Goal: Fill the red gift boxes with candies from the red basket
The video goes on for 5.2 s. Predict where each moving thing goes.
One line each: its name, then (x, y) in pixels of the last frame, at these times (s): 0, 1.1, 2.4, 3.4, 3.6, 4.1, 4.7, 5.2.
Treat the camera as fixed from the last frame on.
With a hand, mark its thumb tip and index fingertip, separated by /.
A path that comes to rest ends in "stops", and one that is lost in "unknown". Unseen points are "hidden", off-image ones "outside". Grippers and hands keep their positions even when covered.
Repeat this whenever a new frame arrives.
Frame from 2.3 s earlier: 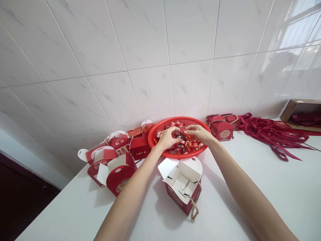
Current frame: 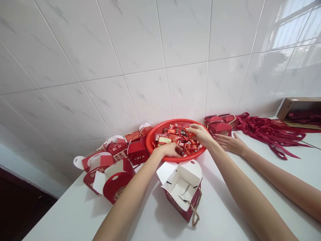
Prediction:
left hand: (180, 159)/(181, 156) (176, 135)/(173, 139) (172, 156)/(170, 151) (179, 153)/(179, 147) (177, 147)/(178, 137) (176, 136)/(172, 143) (173, 158)/(177, 157) (181, 145)/(180, 140)

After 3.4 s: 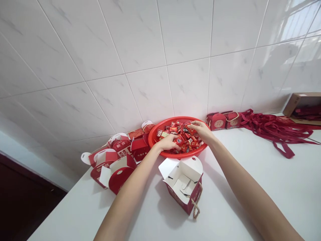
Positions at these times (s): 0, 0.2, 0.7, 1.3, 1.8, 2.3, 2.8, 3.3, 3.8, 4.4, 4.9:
handful of red wrapped candies: (190, 127) (189, 128) (190, 126) (190, 127) (190, 127) (190, 128) (190, 127) (191, 127) (191, 126) (184, 127) (184, 162)
left hand: (180, 149)/(180, 144) (179, 144)/(179, 134) (178, 133)/(174, 140) (174, 155)/(178, 154) (182, 142)/(181, 138) (180, 134)/(179, 129) (175, 130)/(174, 135) (172, 131)/(167, 135) (177, 132)/(170, 136) (173, 133)/(172, 140) (172, 134)/(172, 139)
right hand: (185, 125)/(189, 126) (185, 125)/(189, 126) (186, 125)/(190, 125) (186, 126)/(189, 126) (185, 125)/(189, 125) (185, 126)/(187, 127) (187, 128)/(189, 124) (186, 126)/(188, 124) (185, 125)/(189, 124) (181, 128)/(182, 128) (177, 173)/(179, 161)

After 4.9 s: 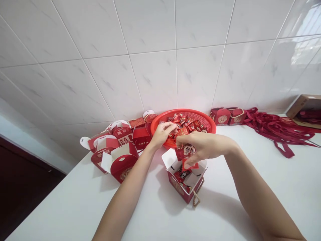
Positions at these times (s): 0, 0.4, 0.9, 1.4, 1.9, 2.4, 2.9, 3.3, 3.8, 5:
handful of red wrapped candies: (187, 154) (186, 163) (186, 178) stops
left hand: (178, 125)/(176, 130) (180, 125)/(178, 131) (186, 136)/(184, 137) (181, 149)/(188, 145) (184, 147)/(188, 145) (188, 148)/(189, 147) (190, 148)/(189, 151) (191, 144)/(191, 147) (186, 133)/(188, 134) (175, 139)/(178, 142)
right hand: (183, 164)/(185, 153) (186, 159)/(186, 162) (197, 130)/(196, 131) (192, 146)/(191, 138) (190, 140)/(190, 135) (186, 127)/(193, 132) (192, 130)/(191, 127) (193, 126)/(191, 123) (194, 123)/(191, 119) (193, 122)/(195, 120)

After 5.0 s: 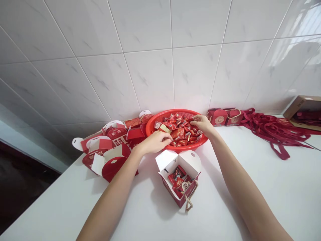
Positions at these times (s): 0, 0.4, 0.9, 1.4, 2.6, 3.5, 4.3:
left hand: (170, 141)/(173, 144) (163, 146)/(168, 141) (165, 130)/(169, 129) (171, 134)/(175, 127) (171, 128)/(176, 125) (170, 129)/(175, 130) (177, 136)/(186, 131)

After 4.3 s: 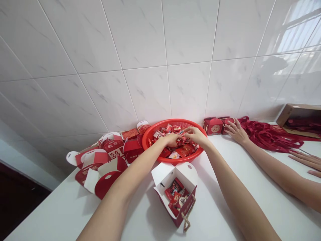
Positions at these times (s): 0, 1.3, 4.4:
left hand: (174, 146)/(183, 141) (179, 133)/(178, 131) (172, 153)/(172, 149)

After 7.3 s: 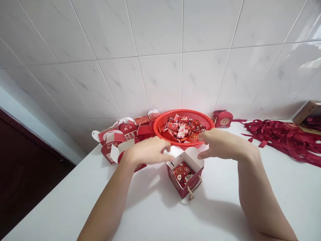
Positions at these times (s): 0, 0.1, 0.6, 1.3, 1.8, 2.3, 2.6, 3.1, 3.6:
red gift box with rope handle: (185, 175) (185, 176) (189, 183) (193, 178) (202, 163) (232, 131) (226, 127) (232, 130) (232, 130)
red gift box with gold emblem: (128, 155) (128, 155) (128, 155) (128, 155) (128, 155) (128, 155) (128, 155) (131, 161) (140, 172)
left hand: (176, 155)/(169, 156) (172, 168)/(168, 162) (178, 196)/(175, 183) (200, 178)/(194, 164) (200, 169)/(200, 161) (185, 165)/(188, 154) (150, 145)/(153, 135) (132, 156)/(136, 157) (145, 156)/(146, 159)
right hand: (200, 154)/(205, 150) (198, 159)/(203, 152) (199, 170)/(201, 160) (196, 175)/(193, 160) (203, 162)/(205, 153) (232, 129)/(235, 123) (227, 123)/(231, 120) (201, 118)/(198, 109) (146, 167)/(142, 158)

